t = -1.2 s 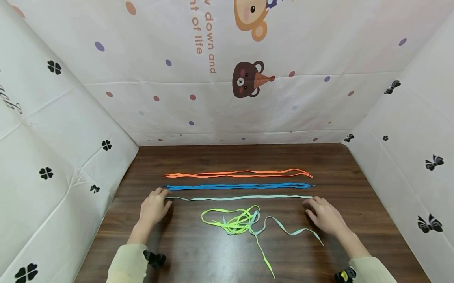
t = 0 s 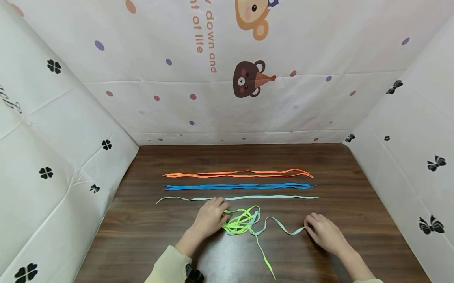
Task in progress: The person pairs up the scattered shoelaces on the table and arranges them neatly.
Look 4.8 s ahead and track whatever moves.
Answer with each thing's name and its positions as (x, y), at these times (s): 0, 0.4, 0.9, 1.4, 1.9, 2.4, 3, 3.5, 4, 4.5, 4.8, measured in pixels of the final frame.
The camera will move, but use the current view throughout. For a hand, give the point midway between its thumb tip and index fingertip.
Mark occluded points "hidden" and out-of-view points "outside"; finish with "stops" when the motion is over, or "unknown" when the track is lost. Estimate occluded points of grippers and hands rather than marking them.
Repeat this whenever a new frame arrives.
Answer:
pale mint shoelace: (257, 233) (258, 234) (265, 233) (266, 235) (263, 228) (261, 223) (260, 217) (263, 219) (265, 217) (264, 213) (259, 208)
left hand: (230, 213) (251, 222) (263, 234) (261, 237) (255, 234) (238, 231) (219, 228) (211, 234) (204, 232) (192, 227) (179, 218)
right hand: (309, 230) (316, 220) (321, 215) (325, 211) (330, 210) (331, 208) (333, 206) (337, 206) (344, 205) (347, 205) (344, 204)

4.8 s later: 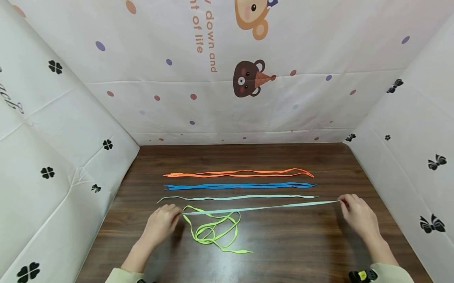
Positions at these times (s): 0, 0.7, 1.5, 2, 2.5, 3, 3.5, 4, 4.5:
pale mint shoelace: (260, 208) (247, 202) (239, 200) (236, 199) stops
left hand: (180, 217) (166, 207) (160, 202) (158, 201) (158, 201) (156, 200) (162, 200) (177, 207) (193, 215)
right hand: (344, 203) (334, 202) (321, 200) (316, 199) (315, 199) (313, 198) (304, 197) (282, 210) (263, 225)

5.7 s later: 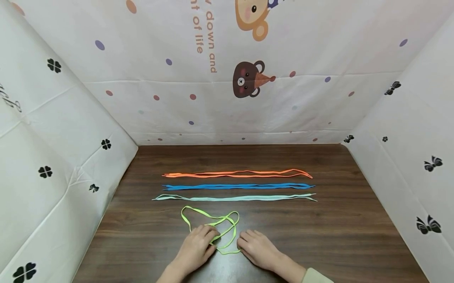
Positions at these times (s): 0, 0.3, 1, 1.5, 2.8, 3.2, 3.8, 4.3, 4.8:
neon green shoelace: (201, 211) (201, 211) (200, 218) (208, 220) (223, 220) (228, 215) (236, 210) stops
left hand: (219, 244) (224, 247) (221, 243) (211, 241) (191, 231) (185, 226) (173, 219) (165, 215) (158, 211)
right hand: (240, 251) (242, 241) (252, 224) (262, 219) (289, 208) (299, 207) (310, 205) (316, 206) (318, 206)

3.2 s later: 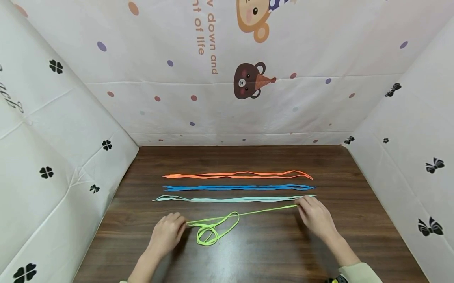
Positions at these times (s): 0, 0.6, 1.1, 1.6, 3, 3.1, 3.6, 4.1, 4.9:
neon green shoelace: (228, 216) (236, 211) stops
left hand: (185, 228) (174, 221) (165, 216) (159, 212) (153, 212) (152, 213) (155, 213) (177, 217) (201, 229)
right hand: (300, 208) (310, 207) (317, 207) (319, 208) (320, 212) (320, 212) (312, 210) (289, 209) (255, 216)

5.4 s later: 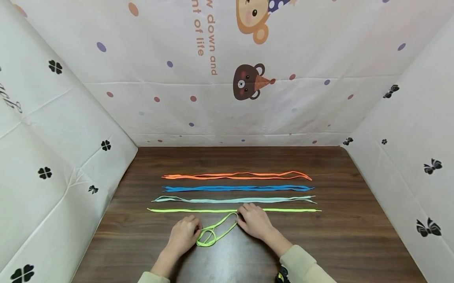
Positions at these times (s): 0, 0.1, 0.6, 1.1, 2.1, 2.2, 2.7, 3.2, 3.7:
neon green shoelace: (211, 227) (212, 227) (212, 222) (213, 220) (226, 215) (227, 215) (228, 214) (230, 214) (232, 213)
left hand: (200, 233) (200, 233) (196, 229) (188, 227) (163, 220) (161, 220) (153, 218) stops
right hand: (238, 219) (238, 219) (240, 216) (249, 216) (283, 214) (286, 214) (300, 213) (310, 213) (316, 211)

